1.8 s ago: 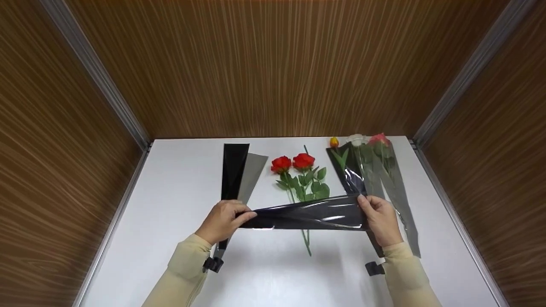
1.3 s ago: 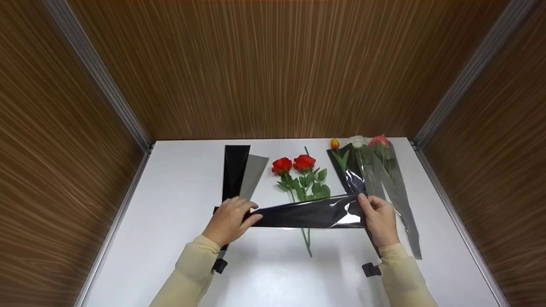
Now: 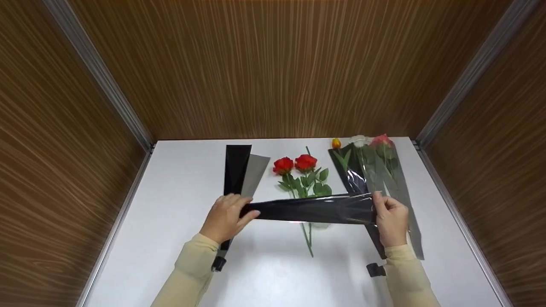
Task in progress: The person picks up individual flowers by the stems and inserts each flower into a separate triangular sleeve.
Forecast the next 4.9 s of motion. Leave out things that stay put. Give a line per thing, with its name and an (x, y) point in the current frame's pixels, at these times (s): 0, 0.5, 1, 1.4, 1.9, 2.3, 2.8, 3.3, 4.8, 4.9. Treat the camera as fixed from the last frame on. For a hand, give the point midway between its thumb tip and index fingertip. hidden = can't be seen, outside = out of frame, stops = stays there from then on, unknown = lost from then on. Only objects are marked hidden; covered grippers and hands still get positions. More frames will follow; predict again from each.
black triangular flower sleeve: (307, 210) (297, 211) (299, 209) (297, 211) (293, 209) (281, 201) (269, 195) stops
left hand: (261, 205) (284, 207) (277, 208) (274, 210) (269, 209) (259, 204) (249, 200) stops
right hand: (378, 198) (370, 199) (368, 197) (363, 201) (361, 198) (351, 199) (337, 191) (327, 187) (329, 197) (331, 198)

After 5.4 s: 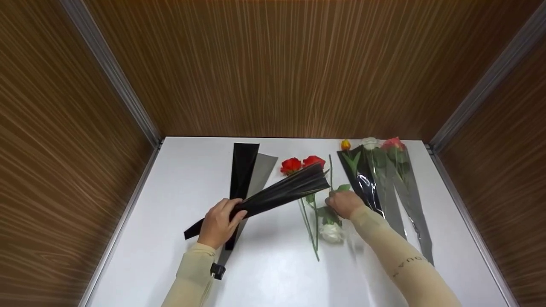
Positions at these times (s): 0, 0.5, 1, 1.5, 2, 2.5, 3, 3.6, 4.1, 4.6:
black triangular flower sleeve: (270, 198) (271, 197) (272, 202) (268, 204) (262, 204) (259, 207) (256, 209) (264, 208) (275, 209) (286, 208)
white rose with leafy stem: (331, 201) (331, 207) (344, 206) (356, 213) (382, 188) (395, 179) (396, 178) (390, 178) (377, 180) (361, 184)
left hand: (249, 204) (250, 204) (253, 206) (252, 205) (250, 206) (248, 207) (246, 209) (250, 208) (258, 209) (266, 210)
right hand: (340, 203) (336, 202) (348, 195) (366, 190) (387, 175) (407, 166) (403, 164) (395, 165) (389, 168) (373, 174)

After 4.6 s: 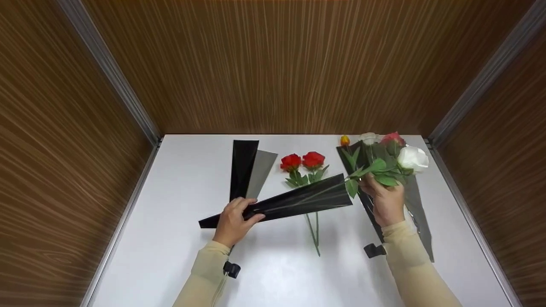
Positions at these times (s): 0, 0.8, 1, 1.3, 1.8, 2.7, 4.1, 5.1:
white rose with leafy stem: (360, 174) (344, 184) (343, 184) (339, 186) (336, 183) (333, 186) (315, 190) hidden
left hand: (266, 206) (273, 205) (275, 208) (280, 216) (282, 214) (284, 214) (295, 213) unknown
right hand: (373, 168) (356, 174) (354, 175) (350, 174) (354, 167) (374, 155) (346, 170) unknown

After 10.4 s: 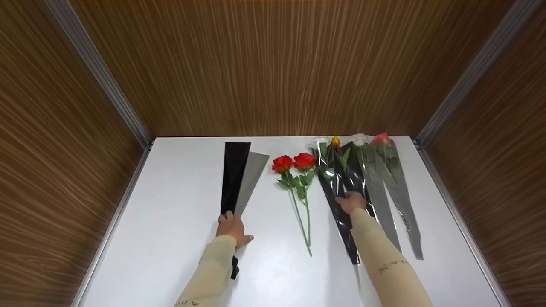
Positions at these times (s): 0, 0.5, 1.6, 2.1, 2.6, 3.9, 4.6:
black triangular flower sleeve: (230, 190) (230, 190) (230, 190) (231, 191) (230, 191) (256, 190) (299, 225)
left hand: (249, 225) (249, 225) (233, 213) (231, 216) (228, 214) (276, 198) (302, 220)
right hand: (344, 196) (347, 195) (346, 193) (345, 195) (345, 197) (318, 198) (309, 225)

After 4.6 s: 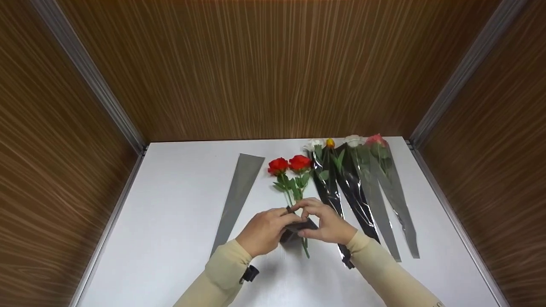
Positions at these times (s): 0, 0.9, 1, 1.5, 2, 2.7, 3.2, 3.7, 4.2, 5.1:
black triangular flower sleeve: (296, 227) (283, 218) (285, 216) (297, 214) (298, 212) (298, 211) (298, 210) (290, 211) (291, 212) (283, 212)
left hand: (298, 221) (262, 205) (258, 203) (250, 214) (245, 206) (244, 208) (244, 207) (267, 205) (279, 209) (266, 212)
right hand: (306, 226) (326, 227) (330, 225) (357, 207) (363, 197) (365, 198) (369, 193) (360, 192) (359, 192) (352, 196)

